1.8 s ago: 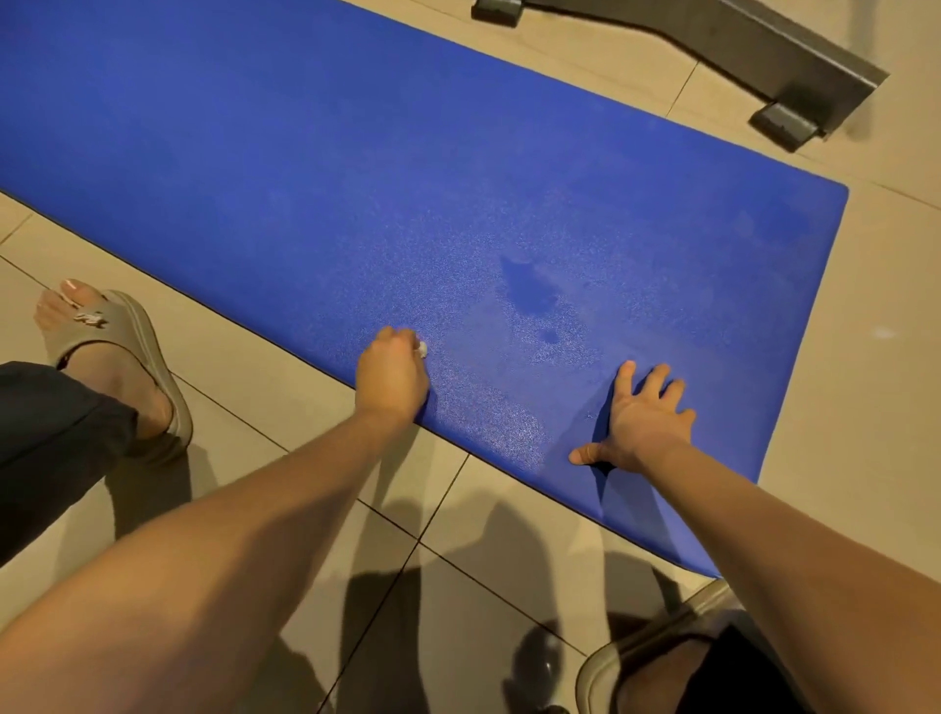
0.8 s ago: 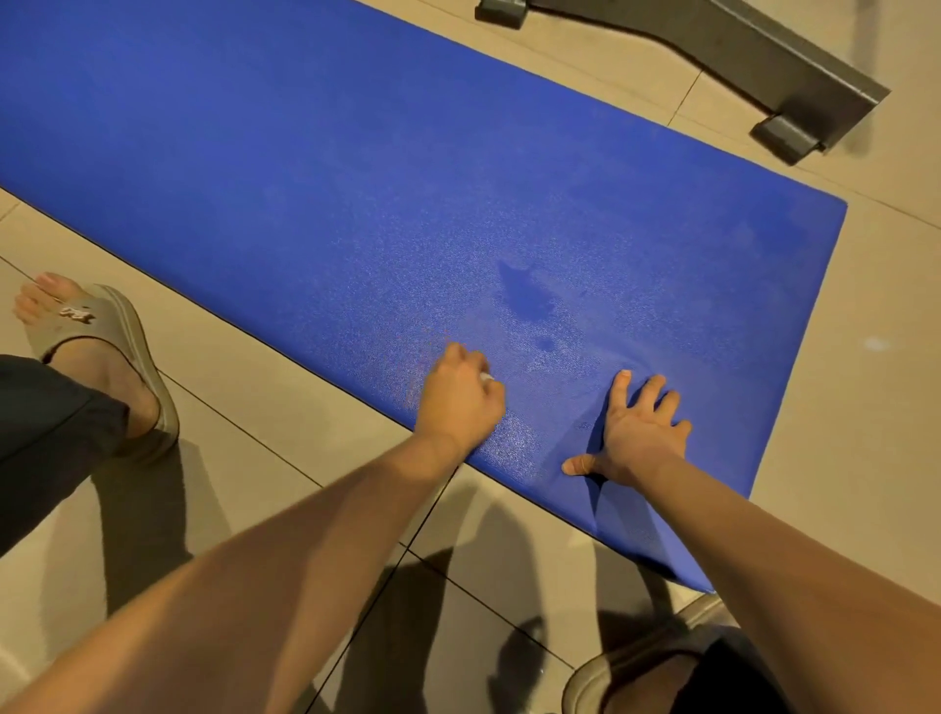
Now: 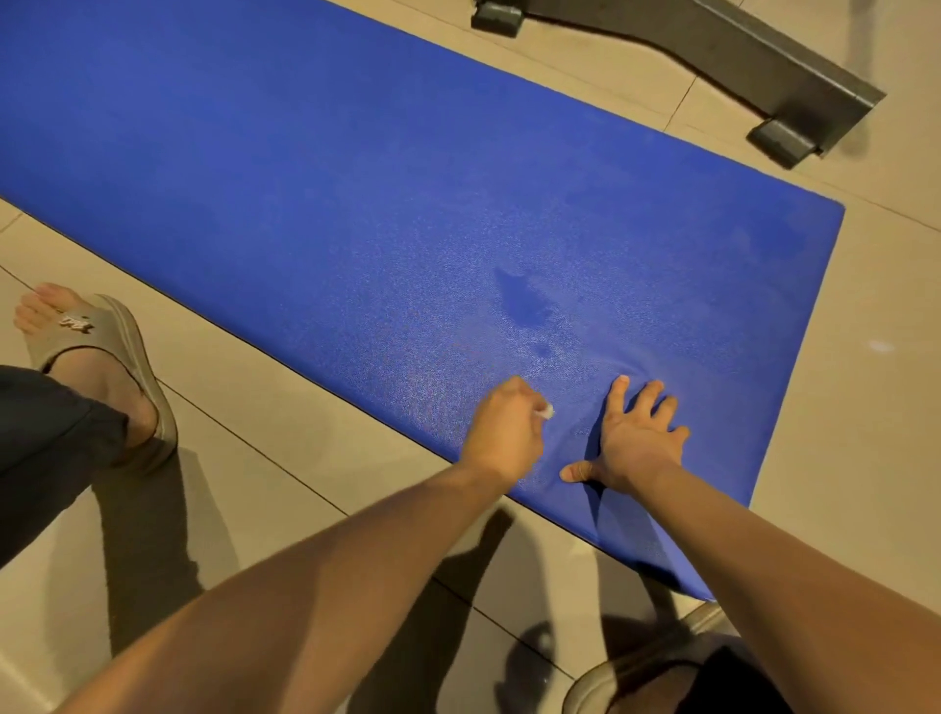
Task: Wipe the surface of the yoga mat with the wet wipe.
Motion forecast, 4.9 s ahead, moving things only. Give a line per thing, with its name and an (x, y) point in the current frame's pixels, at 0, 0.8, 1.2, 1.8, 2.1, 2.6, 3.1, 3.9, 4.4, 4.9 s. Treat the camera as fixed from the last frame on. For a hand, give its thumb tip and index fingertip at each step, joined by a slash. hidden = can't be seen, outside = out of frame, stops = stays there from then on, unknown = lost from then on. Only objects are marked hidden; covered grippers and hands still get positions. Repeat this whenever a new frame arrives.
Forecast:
crumpled white wet wipe: (545, 411) (529, 395) (483, 335) (440, 319) (531, 367) (553, 347) (490, 293) (573, 328) (513, 258) (470, 227)
left hand: (528, 413)/(539, 410) (509, 401)/(516, 399) (476, 344)/(476, 343) (433, 327)/(430, 331) (514, 379)/(514, 377) (539, 357)/(540, 369) (480, 307)/(484, 318) (559, 333)/(557, 344) (494, 269)/(499, 278) (458, 239)/(459, 244)
right hand: (555, 474)/(626, 375) (555, 474)/(626, 375) (554, 474)/(626, 374) (553, 474)/(627, 374) (579, 413)/(638, 375) (582, 406)/(665, 320) stops

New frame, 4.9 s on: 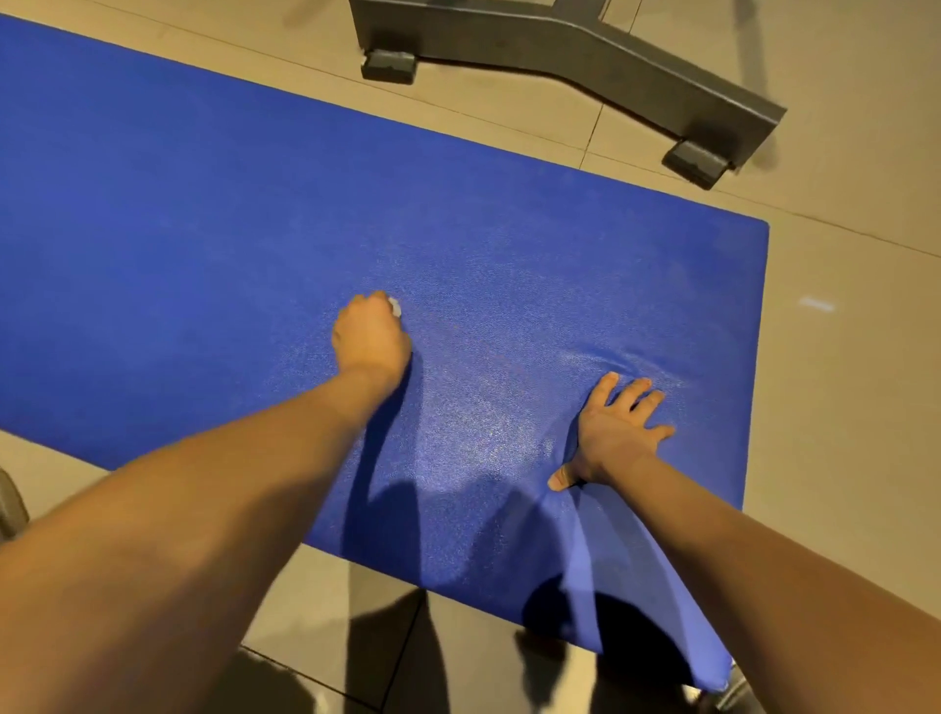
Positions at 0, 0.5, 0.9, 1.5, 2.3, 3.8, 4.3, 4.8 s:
crumpled white wet wipe: (394, 308) (492, 358) (565, 384) (555, 382) (534, 393) (589, 438) (520, 443) (569, 459)
left hand: (382, 324)/(385, 328) (474, 375)/(475, 381) (549, 400)/(552, 408) (553, 394)/(552, 398) (454, 512)/(453, 380) stops
right hand: (542, 489)/(617, 377) (542, 487)/(619, 376) (543, 486)/(617, 374) (543, 484)/(618, 374) (547, 394)/(546, 394) (598, 435)/(601, 447) (527, 449)/(530, 450) (577, 461)/(578, 470)

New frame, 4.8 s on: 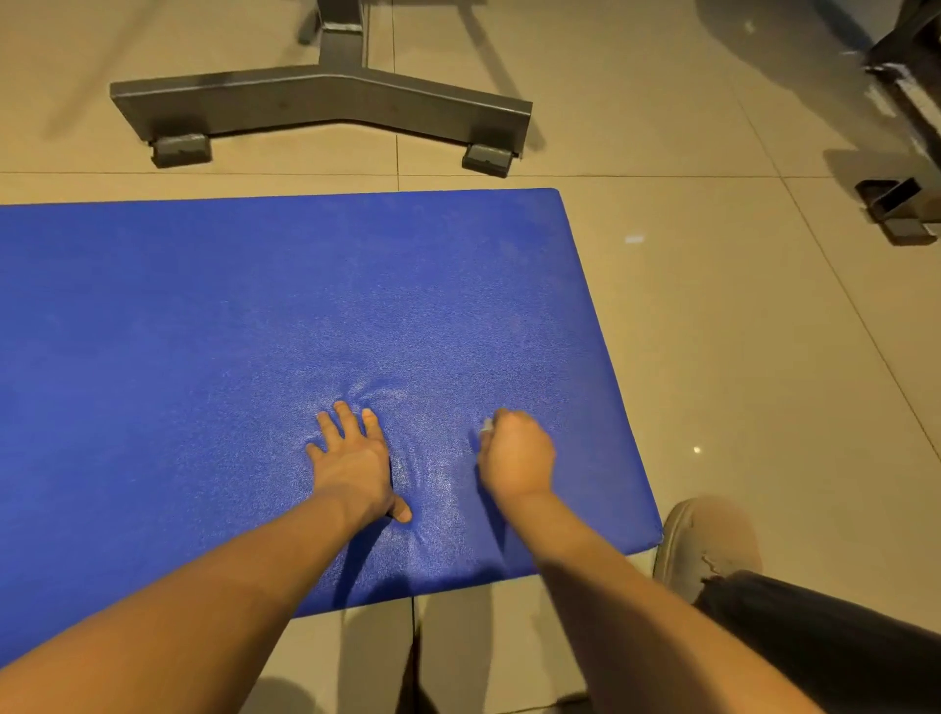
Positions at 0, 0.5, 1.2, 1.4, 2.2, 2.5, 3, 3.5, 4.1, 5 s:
crumpled white wet wipe: (487, 427) (538, 416) (485, 452) (443, 481) (542, 471) (412, 528) (463, 527) (542, 527) (521, 554) (428, 586)
left hand: (411, 518)/(361, 406) (409, 517)/(361, 406) (412, 517)/(361, 405) (411, 516)/(361, 406) (417, 514)/(363, 406) (405, 519)/(361, 430) (365, 617)/(348, 480) (366, 601)/(347, 479) stops
right hand: (493, 425)/(498, 433) (542, 413)/(549, 418) (492, 447)/(496, 454) (450, 476)/(454, 478) (549, 464)/(556, 468) (424, 527)/(427, 524) (470, 525)/(476, 529) (546, 529)/(551, 531) (527, 549)/(527, 559) (435, 583)/(433, 578)

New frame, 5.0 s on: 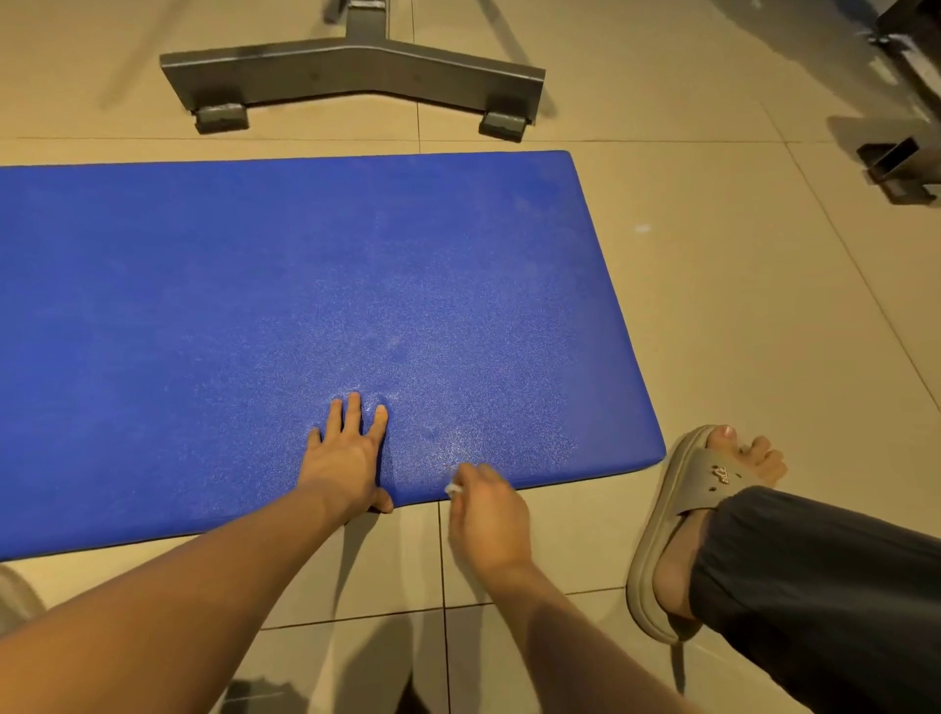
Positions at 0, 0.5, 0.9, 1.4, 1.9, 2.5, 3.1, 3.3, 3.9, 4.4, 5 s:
crumpled white wet wipe: (453, 489) (429, 494) (594, 458) (558, 461) (558, 463) (613, 463) (631, 455) (628, 456) (629, 439) (637, 426) (626, 358)
left hand: (396, 501)/(379, 400) (397, 501)/(379, 399) (396, 501)/(379, 399) (393, 504)/(374, 401) (519, 481)/(462, 407) (517, 484)/(461, 409) (514, 479)/(460, 407) (512, 485)/(459, 406) (520, 481)/(464, 406) (510, 483)/(460, 410) (542, 435)/(496, 409)
right hand: (459, 485)/(457, 483) (437, 488)/(437, 489) (597, 454)/(600, 465) (562, 453)/(565, 457) (573, 463)/(564, 450) (622, 466)/(620, 455) (636, 446)/(629, 444) (638, 464)/(633, 459) (635, 429)/(630, 435) (644, 423)/(649, 432) (636, 358)/(635, 364)

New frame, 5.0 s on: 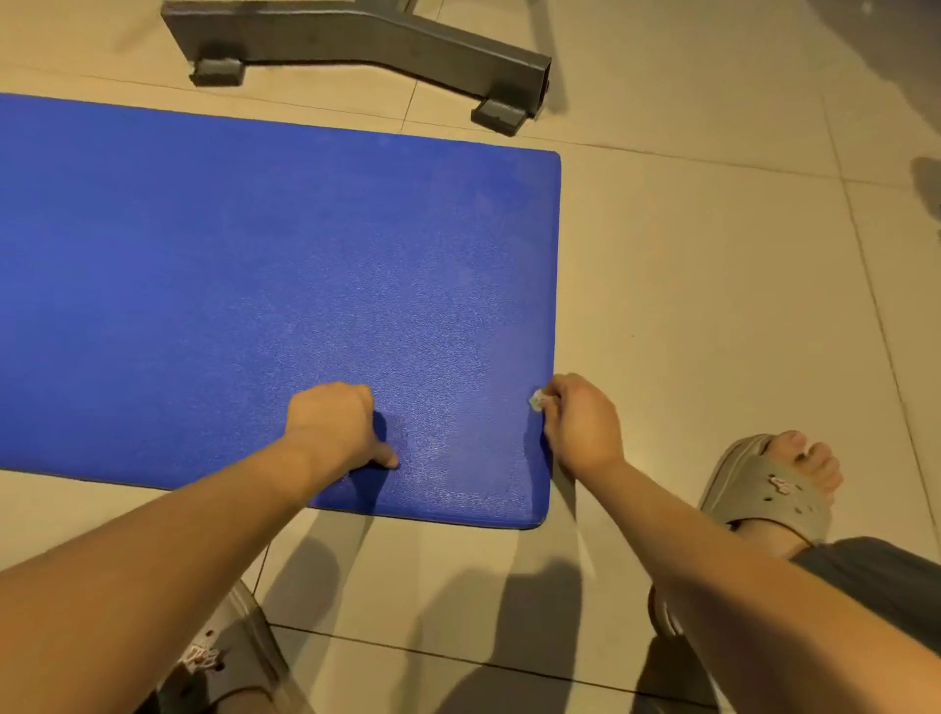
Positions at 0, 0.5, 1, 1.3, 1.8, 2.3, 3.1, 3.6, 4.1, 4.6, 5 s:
crumpled white wet wipe: (540, 399) (550, 405) (541, 453) (541, 444) (545, 370) (552, 289) (547, 335) (535, 290) (524, 277) (512, 289) (486, 361)
left hand: (400, 464)/(359, 423) (423, 448)/(378, 337) stops
right hand: (550, 401)/(548, 408) (552, 401)/(551, 407) (540, 450)/(544, 458) (541, 438)/(551, 456) (547, 366)/(556, 388) (552, 290)/(557, 301) (548, 331)/(562, 352) (535, 292)/(542, 306) (533, 273)/(538, 272) (528, 290)/(522, 287) (500, 366)/(496, 369)

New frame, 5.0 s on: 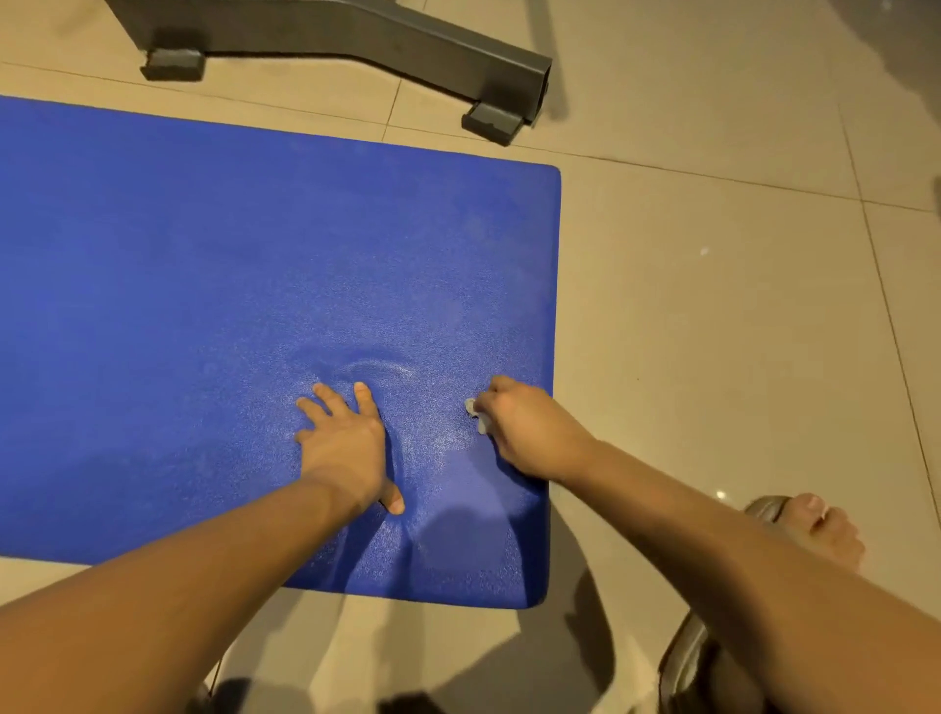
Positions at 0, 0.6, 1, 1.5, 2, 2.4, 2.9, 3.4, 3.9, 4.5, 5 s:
crumpled white wet wipe: (476, 414) (494, 440) (509, 466) (500, 516) (482, 546) (472, 572) (458, 581) (446, 555) (442, 522) (454, 447) (465, 408)
right hand: (492, 419)/(488, 422) (493, 442)/(505, 448) (512, 461)/(523, 478) (505, 523)/(518, 541) (496, 564)/(497, 566) (482, 595)/(481, 596) (461, 581)/(471, 597) (451, 554)/(461, 567) (449, 519)/(460, 533) (460, 440)/(472, 458) (470, 400)/(481, 415)

